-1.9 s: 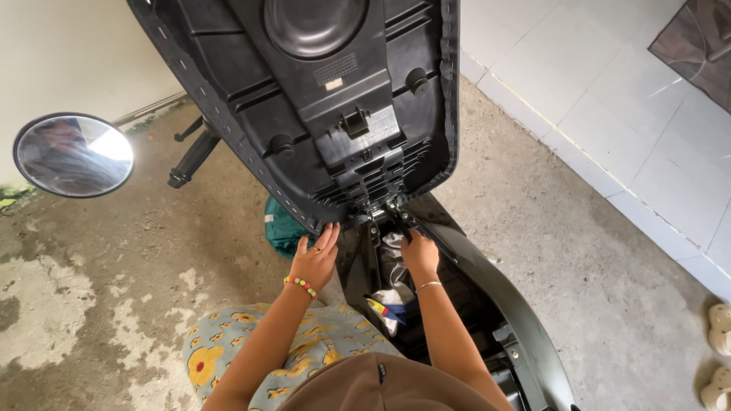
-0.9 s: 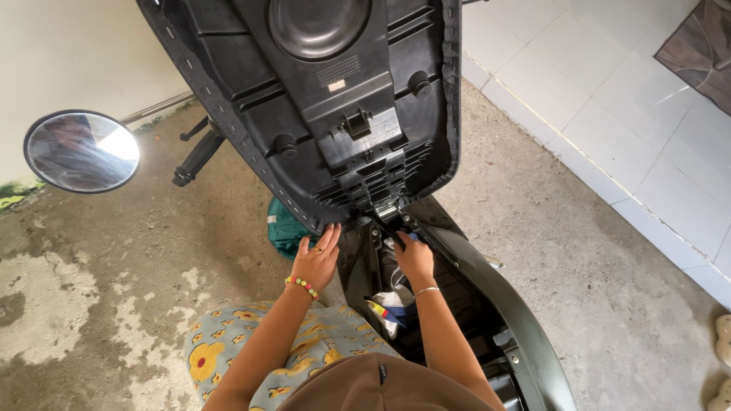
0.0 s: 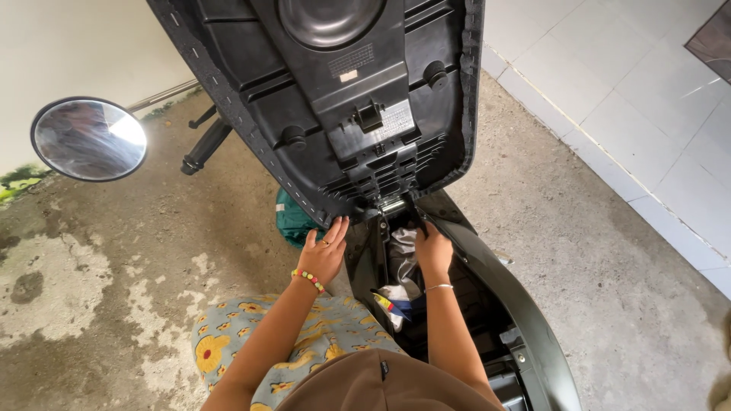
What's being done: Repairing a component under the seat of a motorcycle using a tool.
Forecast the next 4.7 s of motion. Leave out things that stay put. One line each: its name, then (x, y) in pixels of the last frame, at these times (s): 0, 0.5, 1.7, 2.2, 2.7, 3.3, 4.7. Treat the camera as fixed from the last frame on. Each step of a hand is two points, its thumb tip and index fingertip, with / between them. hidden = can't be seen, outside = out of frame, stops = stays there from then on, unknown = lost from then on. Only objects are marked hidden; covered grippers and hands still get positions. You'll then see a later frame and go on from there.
black long-handled brush tool: (417, 218) (421, 214) (408, 242) (408, 252) (410, 226) (412, 253) (383, 234)
right hand: (418, 228)/(424, 220) (423, 224)/(430, 213) (409, 250)/(414, 242) (411, 256)/(417, 251) (420, 232)/(420, 229) (420, 256)/(416, 255) (391, 247)/(391, 237)

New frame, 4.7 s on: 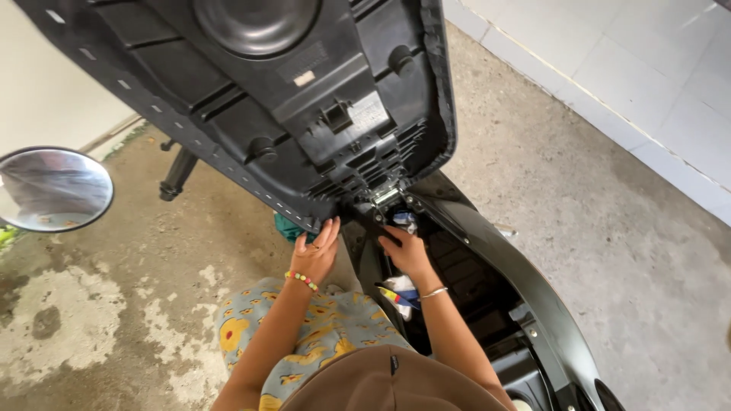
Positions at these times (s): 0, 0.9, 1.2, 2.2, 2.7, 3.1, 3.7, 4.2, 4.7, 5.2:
black long-handled brush tool: (375, 227) (346, 228) (339, 222) (371, 223) (384, 197) (295, 204) (354, 169) (369, 206) (444, 163) (453, 155)
left hand: (333, 243)/(333, 239) (300, 221)/(290, 210) (301, 223)/(290, 216) (305, 226)/(292, 215) (306, 195)/(302, 184) (252, 185)/(244, 169) (253, 184)/(273, 169) (264, 180)/(279, 172) stops
right hand: (383, 240)/(383, 229) (357, 242)/(356, 222) (353, 246)/(353, 225) (375, 244)/(374, 220) (396, 227)/(410, 211) (315, 220)/(327, 208) (383, 183)/(399, 178) (381, 223)/(396, 217) (449, 174)/(463, 172) (464, 157)/(472, 158)

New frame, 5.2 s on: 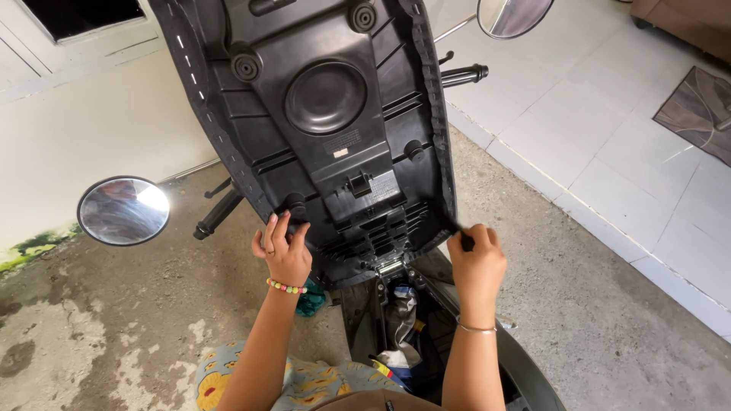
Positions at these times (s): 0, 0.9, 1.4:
black long-handled brush tool: (453, 227) (498, 263) (507, 270)
left hand: (291, 231)/(306, 225) (439, 198)/(446, 182) (436, 195)/(446, 177)
right hand: (462, 230)/(468, 231) (507, 279)/(519, 282) (517, 288)/(528, 290)

